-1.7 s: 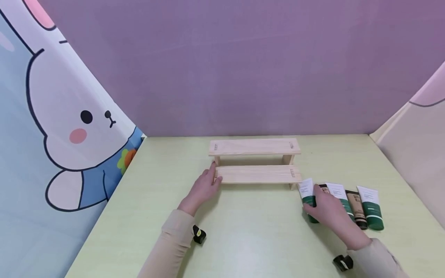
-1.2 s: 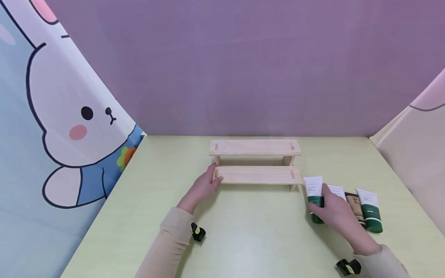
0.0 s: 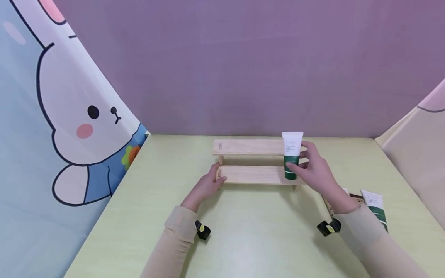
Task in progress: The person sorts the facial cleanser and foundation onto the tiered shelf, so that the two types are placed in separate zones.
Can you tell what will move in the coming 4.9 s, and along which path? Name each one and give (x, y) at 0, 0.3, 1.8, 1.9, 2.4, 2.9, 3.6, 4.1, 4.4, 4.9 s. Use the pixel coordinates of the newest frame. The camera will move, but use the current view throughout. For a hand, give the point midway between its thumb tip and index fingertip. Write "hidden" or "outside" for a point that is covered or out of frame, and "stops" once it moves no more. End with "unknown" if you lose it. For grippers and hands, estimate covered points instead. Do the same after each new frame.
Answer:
white and green cleanser tube: (291, 155) (279, 150) (238, 132) stops
white and green cleanser tube: (344, 197) (344, 197) (344, 197) (344, 197) (343, 199) (342, 201) (339, 191) (324, 173) (316, 168) (293, 150)
right hand: (292, 154) (278, 148) (266, 159) (277, 163) (322, 184) (340, 202) (340, 188) (324, 168) (316, 162) (292, 146)

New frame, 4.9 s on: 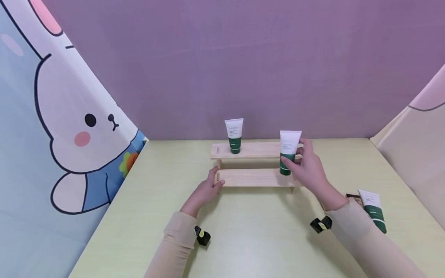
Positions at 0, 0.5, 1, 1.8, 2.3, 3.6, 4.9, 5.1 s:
white and green cleanser tube: (289, 153) (265, 136) (258, 136) stops
white and green cleanser tube: (373, 210) (373, 210) (373, 210) (373, 210) (373, 210) (366, 202) (305, 153) (299, 142)
right hand: (288, 149) (264, 134) (257, 139) (304, 163) (349, 182) (367, 202) (302, 154) (294, 144)

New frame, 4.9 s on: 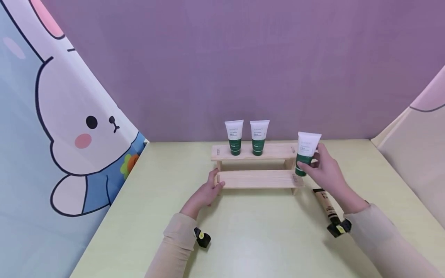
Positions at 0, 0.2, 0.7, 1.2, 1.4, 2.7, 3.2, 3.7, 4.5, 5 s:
white and green cleanser tube: (305, 154) (299, 143) (280, 138) stops
beige foundation tube with black cap: (362, 212) (362, 212) (362, 212) hidden hidden (348, 205) (334, 192) (311, 184) (262, 170) (247, 167)
right hand: (303, 155) (295, 145) (278, 141) (291, 151) (300, 161) (348, 200) (332, 186) (309, 179) (259, 168) (244, 167)

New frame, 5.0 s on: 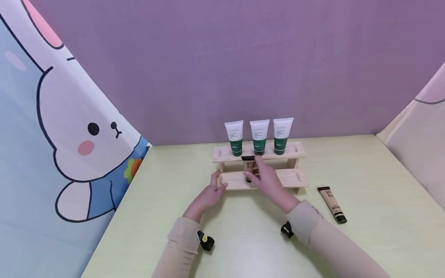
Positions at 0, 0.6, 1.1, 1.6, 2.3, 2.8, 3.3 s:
beige foundation tube with black cap: (332, 205) (332, 205) (332, 205) (332, 205) (331, 204) (324, 193) hidden
right hand: (246, 169) (267, 178) (323, 190) (336, 199) (331, 204) (322, 192) unknown

